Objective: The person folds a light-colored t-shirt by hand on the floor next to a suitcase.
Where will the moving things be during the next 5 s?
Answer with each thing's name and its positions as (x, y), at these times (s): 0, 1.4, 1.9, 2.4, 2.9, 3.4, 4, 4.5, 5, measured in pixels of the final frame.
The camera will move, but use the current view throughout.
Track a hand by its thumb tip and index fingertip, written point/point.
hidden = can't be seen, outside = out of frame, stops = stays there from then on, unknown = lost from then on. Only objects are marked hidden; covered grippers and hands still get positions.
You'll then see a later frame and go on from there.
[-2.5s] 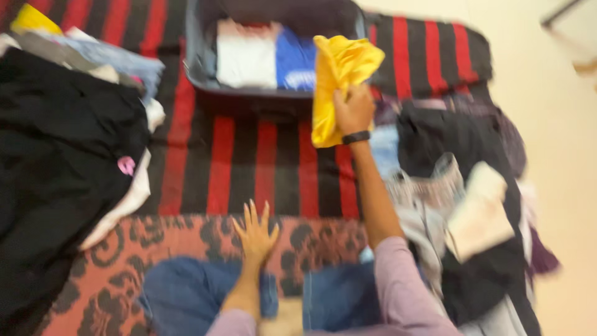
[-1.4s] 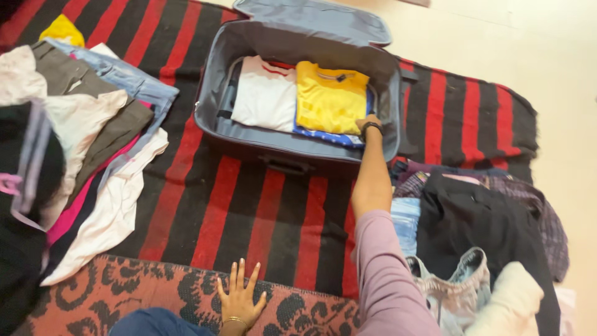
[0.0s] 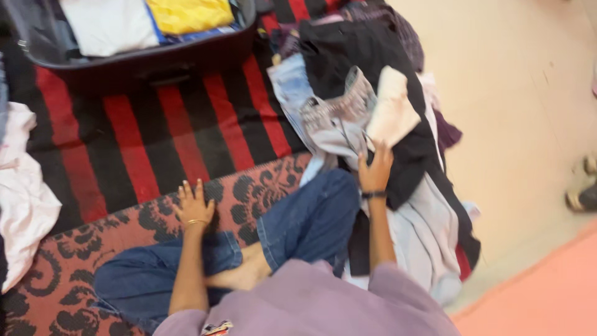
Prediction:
cream t-shirt: (392, 110) (187, 156) (190, 212) (214, 190) (165, 245) (220, 266) (164, 176) (142, 114) (114, 209)
small black garment: (406, 173) (406, 173) (406, 173) (406, 173) (342, 197) (428, 163) (365, 216) stops
left hand: (214, 198)/(196, 175) (167, 197)/(168, 181) (159, 215)/(162, 199) (199, 236)/(169, 207) (120, 273)/(122, 262) (209, 288)/(200, 287) outside outside (29, 252)/outside
right hand: (360, 153)/(376, 139) (203, 216)/(199, 176) (216, 222)/(216, 215) (235, 212)/(236, 179) (299, 220)/(293, 198) (333, 203)/(346, 159) (282, 100)/(279, 94) (390, 100)/(417, 69) (273, 150)/(266, 127)

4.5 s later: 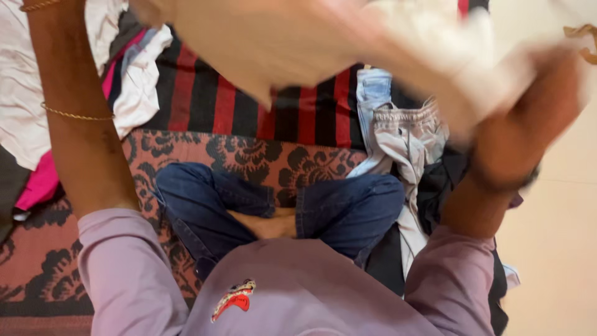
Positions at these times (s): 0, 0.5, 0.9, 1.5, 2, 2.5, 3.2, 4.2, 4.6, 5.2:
cream t-shirt: (298, 39) (223, 124) (222, 129) (264, 155) (285, 38) (251, 87) (258, 138) (261, 142) (265, 151) (265, 151)
left hand: (109, 41)/(87, 34) (135, 149)/(102, 135) (172, 216)/(151, 221) (54, 200)/(57, 206) (54, 56)/(53, 58) (90, 107)/(89, 103) (159, 165)/(150, 151) (211, 136)/(199, 118) (222, 168)/(211, 141) (226, 169)/(214, 141)
right hand: (515, 46)/(546, 26) (359, 124)/(360, 105) (320, 151)/(334, 142) (486, 149)/(490, 138) outside (432, 125)/(447, 122) (358, 166)/(361, 155) (308, 142)/(321, 127) (334, 163)/(346, 151) (339, 177)/(355, 160)

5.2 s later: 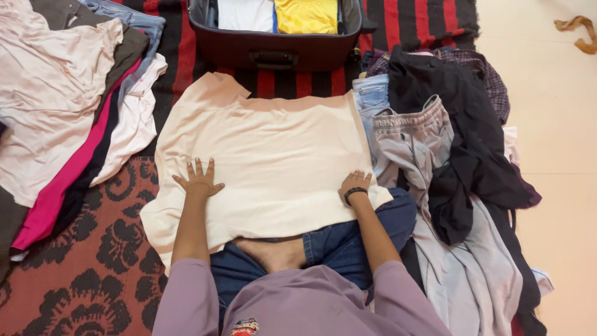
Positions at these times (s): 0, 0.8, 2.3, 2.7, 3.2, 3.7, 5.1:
cream t-shirt: (266, 166) (262, 169) (240, 70) (239, 136) (241, 122) (244, 117) (244, 128)
left hand: (225, 187)/(212, 159) (181, 261)/(157, 261) (22, 77)/outside (134, 187)/(129, 183) (167, 107)/(159, 105) (156, 148)/(149, 147) (299, 192)/(295, 166)
right hand: (339, 188)/(354, 170) (382, 197)/(393, 193) (433, 43)/(438, 44) (382, 152)/(387, 146) (352, 134)/(349, 134) (351, 156)/(362, 145) (325, 99)/(321, 96)

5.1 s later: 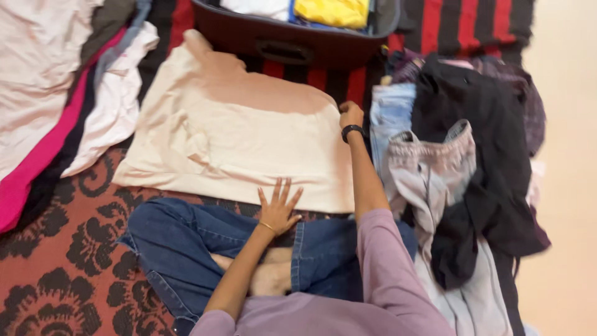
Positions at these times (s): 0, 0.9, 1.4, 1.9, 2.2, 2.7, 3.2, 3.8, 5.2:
cream t-shirt: (247, 135) (253, 132) (238, 131) (252, 134) (253, 136) (243, 135) (238, 125) (241, 123) (249, 122)
left hand: (301, 217)/(300, 188) (282, 210)/(283, 181) (132, 158)/(122, 147) (190, 123)/(182, 114) (163, 120)/(154, 112) (117, 136)/(115, 134) (117, 162)/(109, 161) (248, 192)/(251, 166) (318, 200)/(327, 180)
right hand: (346, 108)/(341, 103) (322, 121)/(325, 104) (297, 137)/(292, 128) (217, 151)/(222, 144) (231, 139)/(237, 125) (253, 204)/(260, 179) (365, 179)/(367, 176) (359, 193)/(362, 184) (354, 92)/(354, 89)

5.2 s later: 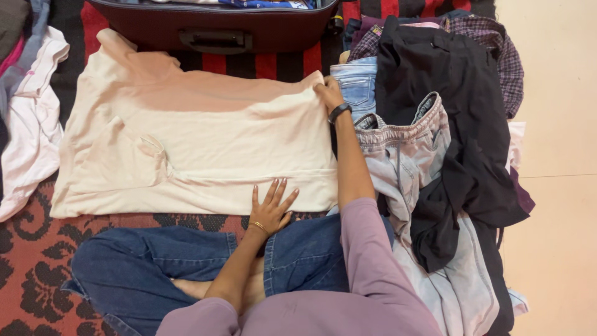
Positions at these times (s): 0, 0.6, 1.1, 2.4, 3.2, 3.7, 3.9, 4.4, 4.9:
cream t-shirt: (201, 140) (200, 139) (192, 149) (192, 149) (192, 149) (192, 149) (192, 149) (196, 141) (197, 143)
left hand: (291, 213)/(297, 191) (292, 213)/(296, 191) (291, 214)/(297, 195) (127, 198)/(122, 182) (203, 202)/(185, 174) (217, 216)/(188, 174) (215, 217)/(185, 174) (86, 207)/(72, 202) (50, 187)/(52, 188)
right hand: (316, 85)/(317, 81) (323, 76)/(323, 74) (231, 187)/(233, 160) (238, 184)/(254, 162) (286, 171)/(312, 164) (207, 190)/(213, 165) (245, 174)/(264, 154) (277, 161)/(297, 148) (158, 212)/(150, 188)

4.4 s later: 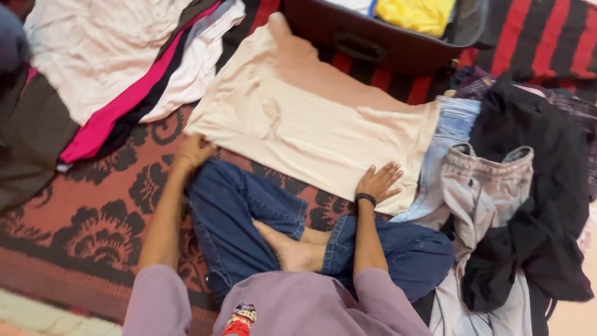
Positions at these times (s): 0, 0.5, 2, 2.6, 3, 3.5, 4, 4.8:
left hand: (215, 146)/(204, 139) (193, 123)/(191, 125) (300, 185)/(295, 154) (325, 190)/(318, 163) (325, 193)/(329, 170) (299, 191)/(298, 158) stops
right hand: (373, 166)/(395, 162) (263, 172)/(266, 150) (318, 173)/(337, 159) (382, 181)/(407, 179) (382, 178)/(406, 176) (312, 167)/(331, 151) (353, 174)/(377, 167) (352, 172)/(375, 165)

